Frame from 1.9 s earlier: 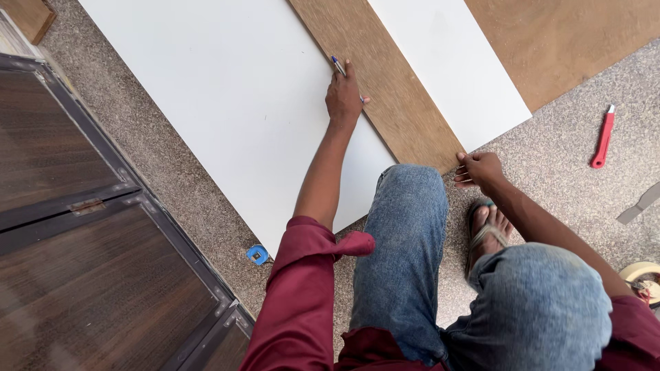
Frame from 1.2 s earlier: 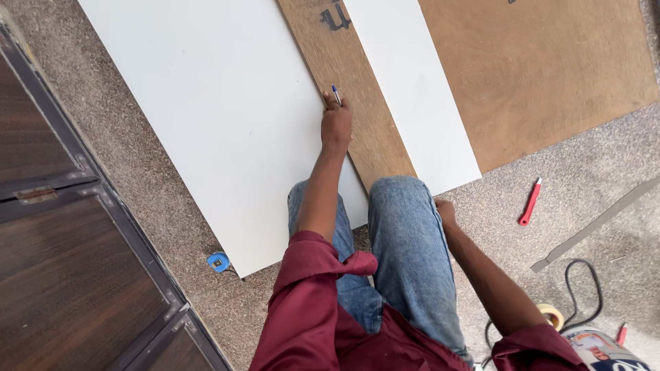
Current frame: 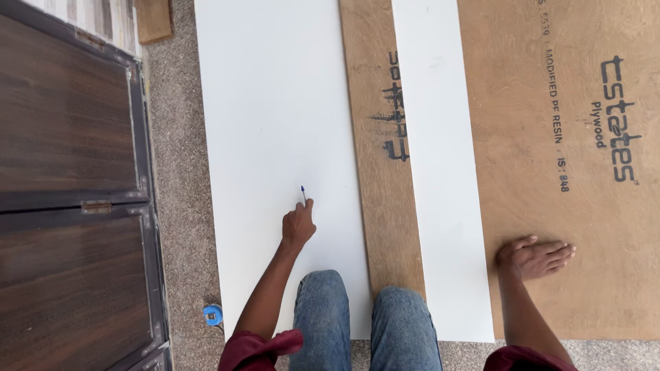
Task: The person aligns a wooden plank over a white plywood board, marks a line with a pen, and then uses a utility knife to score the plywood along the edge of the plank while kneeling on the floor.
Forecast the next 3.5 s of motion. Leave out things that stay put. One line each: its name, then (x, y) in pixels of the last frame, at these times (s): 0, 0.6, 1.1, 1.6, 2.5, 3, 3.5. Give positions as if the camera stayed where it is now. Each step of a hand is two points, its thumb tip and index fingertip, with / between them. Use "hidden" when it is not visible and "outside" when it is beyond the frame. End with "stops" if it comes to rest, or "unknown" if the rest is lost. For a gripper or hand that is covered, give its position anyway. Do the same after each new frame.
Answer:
long narrow wooden plank: (382, 139) (382, 139) (382, 139) (382, 139) (370, 156) (361, 164) (361, 164)
blue-capped ballpoint pen: (304, 201) (282, 213) stops
left hand: (308, 214)/(310, 194) (309, 108)/(285, 87) (357, 73)/(333, 48) (349, 73)/(324, 53) (411, 224)/(406, 197) (430, 222)/(436, 195) (494, 115)/(498, 73)
right hand: (542, 224)/(581, 237) (539, 235)/(573, 246) (537, 240)/(575, 253) (533, 239)/(570, 251) (532, 231)/(570, 243) unknown

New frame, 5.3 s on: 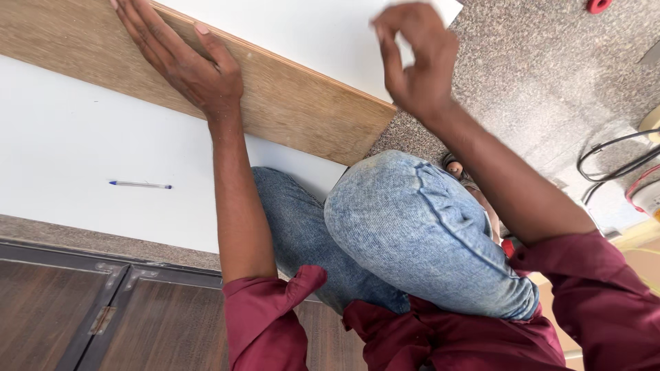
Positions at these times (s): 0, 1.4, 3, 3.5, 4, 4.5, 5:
long narrow wooden plank: (155, 64) (88, 34) (103, 29) outside outside stops
left hand: outside outside (198, 19)/outside outside unknown
right hand: (374, 42)/(367, 42) (285, 142)/(256, 82) outside outside outside outside outside

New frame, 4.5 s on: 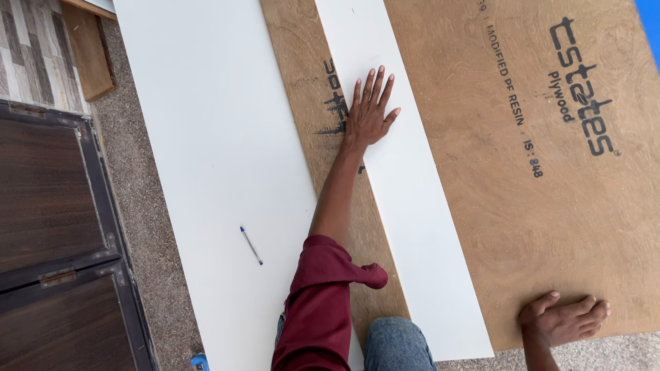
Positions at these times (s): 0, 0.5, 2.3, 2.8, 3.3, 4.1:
red utility knife: outside outside outside outside outside (560, 286)
left hand: (414, 103)/(405, 64) (406, 114)/(402, 79) (365, 151)/(345, 121) (359, 218)/(352, 192) (384, 216)/(375, 186) (369, 213)/(355, 183)

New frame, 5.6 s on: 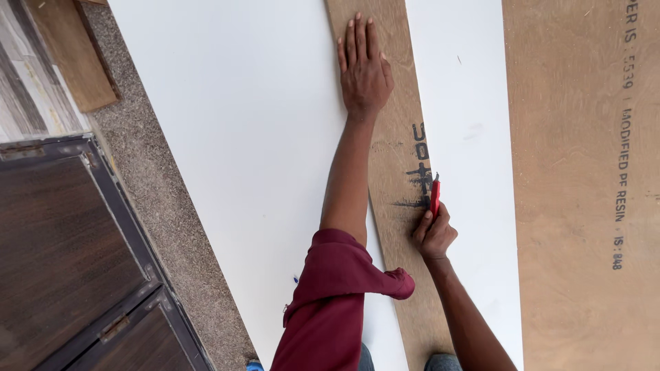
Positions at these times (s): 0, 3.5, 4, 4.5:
red utility knife: (435, 198) (435, 177) (460, 313) (470, 347)
right hand: (430, 196)/(440, 185) (454, 209)/(452, 175) (469, 341)/(467, 308) (457, 325)/(458, 293)

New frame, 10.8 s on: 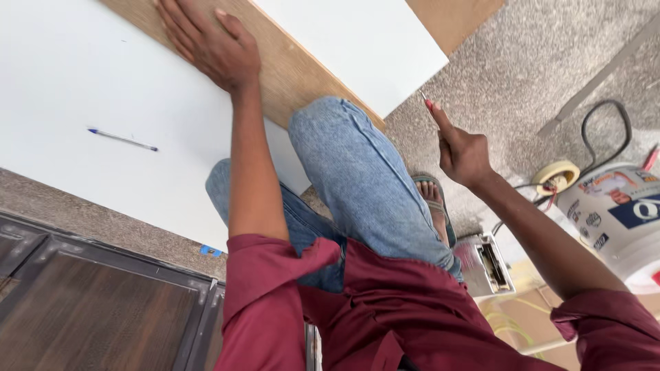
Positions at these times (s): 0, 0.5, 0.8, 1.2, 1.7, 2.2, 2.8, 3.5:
red utility knife: (430, 107) outside outside outside outside outside outside hidden
right hand: (442, 131)/(436, 100) outside unknown

